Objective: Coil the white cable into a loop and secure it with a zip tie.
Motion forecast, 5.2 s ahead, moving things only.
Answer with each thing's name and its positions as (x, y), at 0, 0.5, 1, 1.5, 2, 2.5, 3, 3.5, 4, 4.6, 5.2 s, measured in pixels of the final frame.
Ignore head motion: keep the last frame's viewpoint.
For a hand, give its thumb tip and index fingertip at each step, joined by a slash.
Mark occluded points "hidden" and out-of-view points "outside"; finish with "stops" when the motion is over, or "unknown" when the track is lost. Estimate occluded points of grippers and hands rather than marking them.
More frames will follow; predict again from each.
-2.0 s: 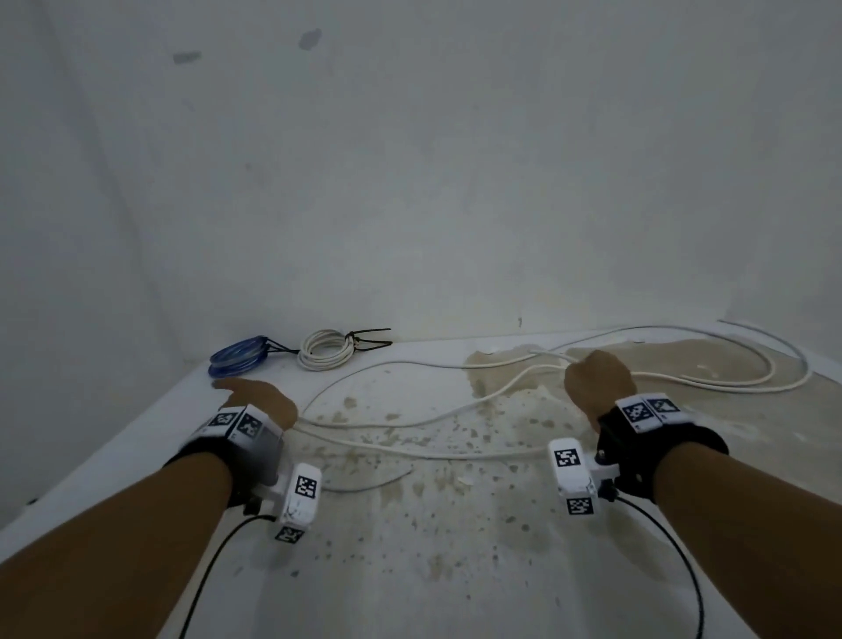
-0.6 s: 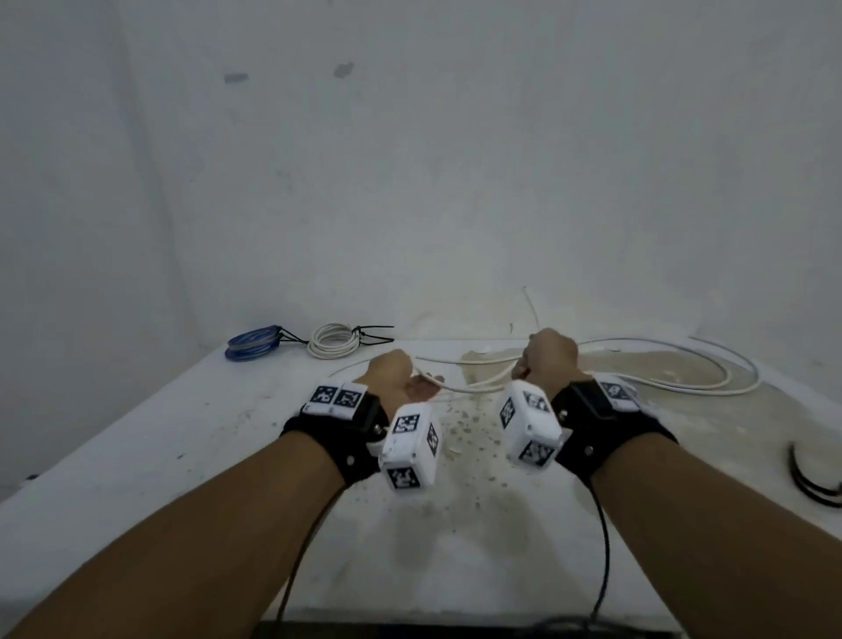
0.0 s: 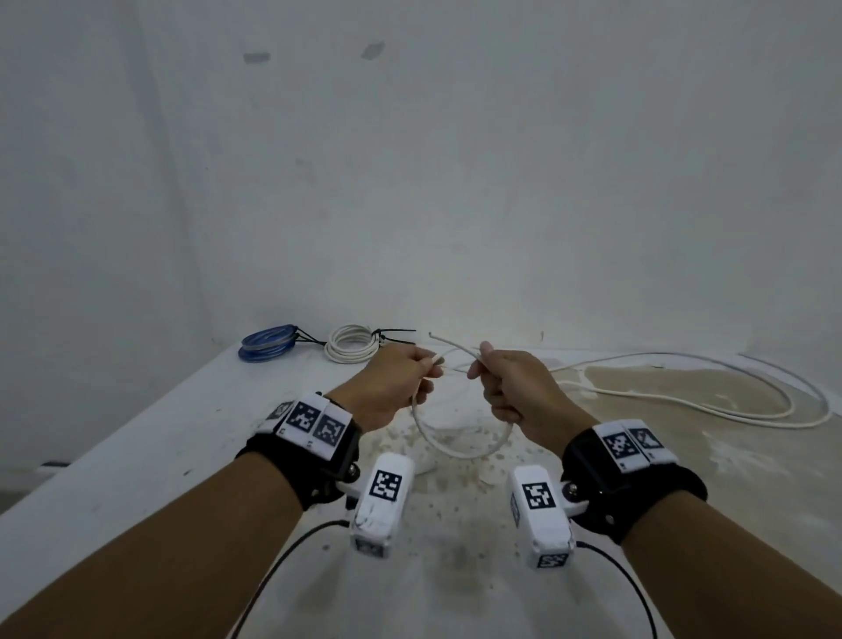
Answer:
long white cable: (460, 453) (432, 374) (431, 371) (443, 367) (441, 373) (441, 373) (448, 369) (445, 368) (480, 317) (594, 294) (600, 341)
left hand: (427, 359)/(443, 363) (430, 309)/(426, 336) (436, 305)/(434, 329) (430, 306)/(440, 322) (451, 301)/(447, 324) (450, 301)/(445, 327) (451, 302)/(447, 327) (458, 301)/(450, 328) (421, 306)/(425, 340) (541, 351)/(543, 340) (555, 355)/(553, 370)
right hand: (484, 346)/(474, 375) (459, 310)/(452, 333) (448, 317)/(448, 337) (450, 322)/(455, 344) (466, 315)/(461, 345) (458, 317)/(453, 350) (461, 315)/(459, 346) (464, 327)/(466, 339) (519, 292)/(518, 301) (662, 280)/(645, 287) (667, 295)/(650, 323)

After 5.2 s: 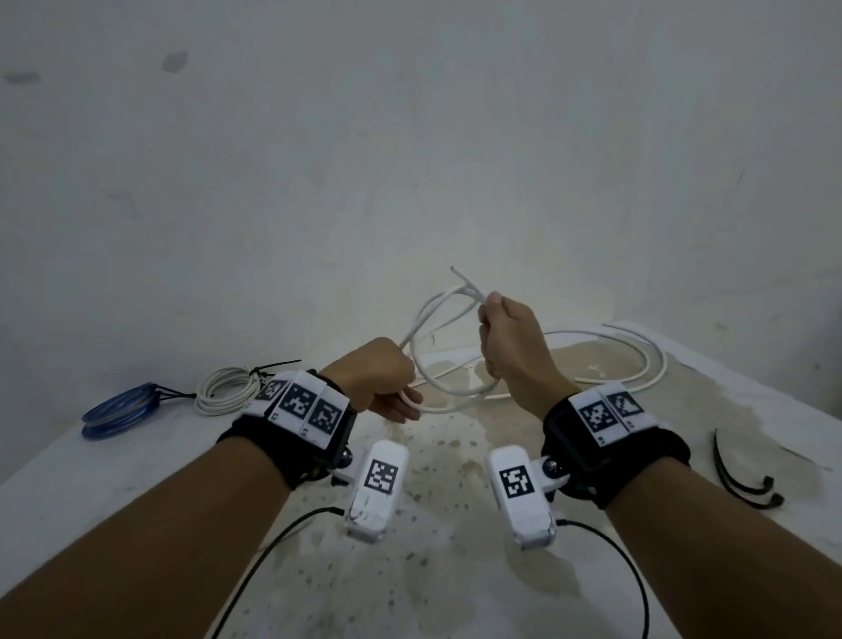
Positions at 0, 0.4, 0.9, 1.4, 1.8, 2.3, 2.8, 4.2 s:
long white cable: (447, 349) (408, 355) (389, 344) (402, 361) (384, 360) (376, 360) (385, 370) (442, 383)
left hand: (408, 371)/(412, 386) (363, 383)/(372, 393) (365, 408)/(372, 422) (367, 342)/(386, 355) (355, 330)/(382, 335) (344, 322)/(371, 335) (348, 360)/(361, 383) (325, 358)/(332, 358)
right hand: (499, 292)/(486, 323) (448, 306)/(446, 335) (434, 285)/(425, 310) (440, 306)/(424, 329) (414, 311)/(403, 333) (407, 308)/(403, 336) (410, 314)/(414, 337) (492, 372)/(483, 377)

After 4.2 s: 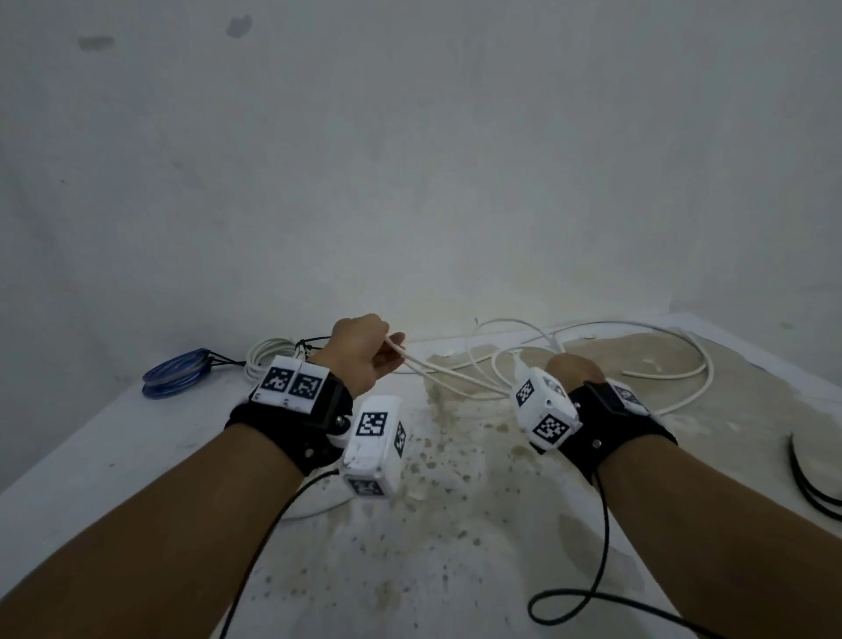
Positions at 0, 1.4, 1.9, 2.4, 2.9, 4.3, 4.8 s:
long white cable: (500, 366) (429, 347) (449, 368) (494, 372) (530, 379) (453, 360) (442, 358)
left hand: (383, 334)/(391, 334) (408, 280)/(428, 296) (462, 283)/(467, 311) (496, 289)/(501, 317) (533, 304)/(538, 332) (395, 314)/(414, 325) (430, 279)/(444, 291)
right hand: (551, 358)/(540, 363) (466, 289)/(452, 315) (471, 303)/(467, 337) (605, 377)/(608, 390) (746, 443)/(740, 448) (493, 302)/(492, 327) (470, 295)/(471, 327)

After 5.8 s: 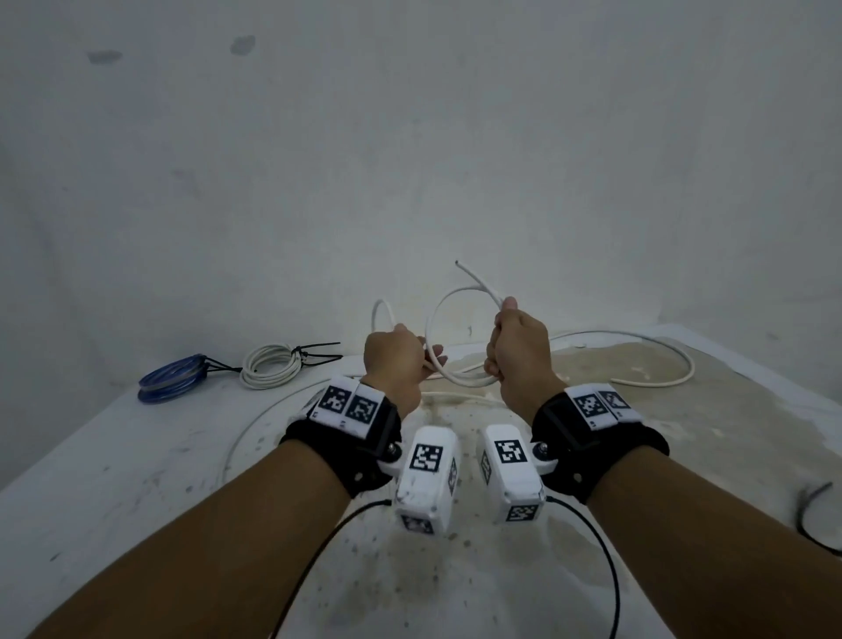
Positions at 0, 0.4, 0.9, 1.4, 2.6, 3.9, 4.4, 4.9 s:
long white cable: (458, 336) (449, 344) (407, 346) (396, 361) (384, 334) (459, 243) (438, 227) (472, 296)
left hand: (406, 333)/(419, 337) (416, 317)/(423, 322) (386, 302)/(404, 305) (385, 288)/(395, 321) (376, 267)/(375, 301) (406, 340)/(406, 340) (441, 341)/(455, 358) (401, 265)/(396, 283)
right hand: (510, 299)/(496, 326) (497, 304)/(480, 333) (441, 302)/(438, 335) (416, 314)/(420, 349) (411, 286)/(385, 315) (534, 194)/(511, 225) (518, 187)/(491, 219) (496, 218)/(490, 272)

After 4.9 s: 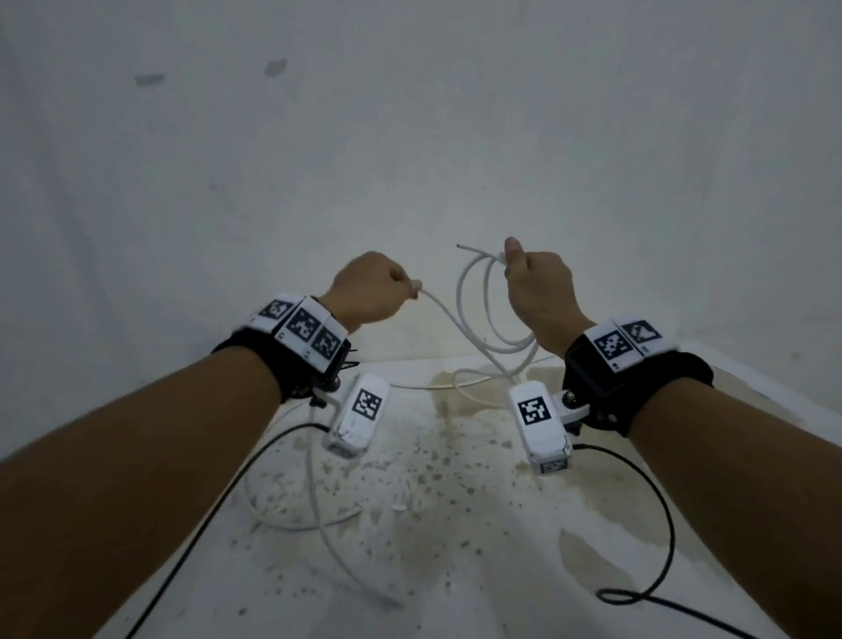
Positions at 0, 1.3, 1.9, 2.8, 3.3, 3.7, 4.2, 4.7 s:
long white cable: (489, 310) (473, 317) (418, 342) (425, 360) (415, 358) (411, 364) (400, 340) (404, 320)
left hand: (422, 278)/(416, 295) (413, 338)/(429, 339) (407, 310)/(409, 331) (422, 290)/(428, 326) (423, 294)/(420, 325) (448, 291)/(414, 338) (405, 267)/(407, 297) (406, 243)/(411, 276)
right hand: (515, 235)/(507, 287) (526, 252)/(519, 290) (452, 274)/(436, 303) (454, 328)/(459, 336) (455, 292)/(438, 324) (434, 291)/(432, 327) (511, 335)/(505, 342) (502, 325)/(516, 346)

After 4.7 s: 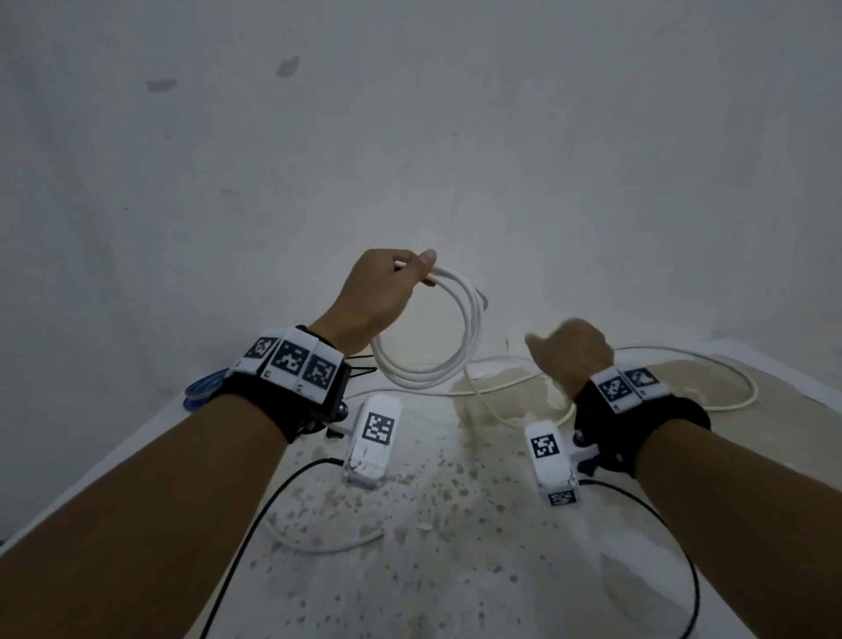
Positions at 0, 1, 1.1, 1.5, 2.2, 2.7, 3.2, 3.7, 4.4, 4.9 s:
long white cable: (428, 329) (462, 283) (471, 269) (532, 290) (476, 311) (447, 345) (448, 337) (450, 328) (481, 291) (437, 346)
left hand: (429, 246)/(434, 281) (440, 283)/(428, 324) (470, 319)/(493, 387) (454, 337)/(461, 327) (435, 261)/(460, 274) (473, 264)/(464, 295) (458, 256)/(437, 299) (444, 242)/(442, 279) (440, 321)/(458, 319) (399, 281)/(425, 295)
right hand: (530, 331)/(545, 353) (509, 234)/(502, 266) (534, 228)/(520, 259) (592, 238)/(578, 269) (529, 260)/(526, 296) (480, 281)/(488, 318) (494, 260)/(483, 287) (484, 264)/(446, 303) (562, 255)/(531, 289) (491, 289)/(480, 331)

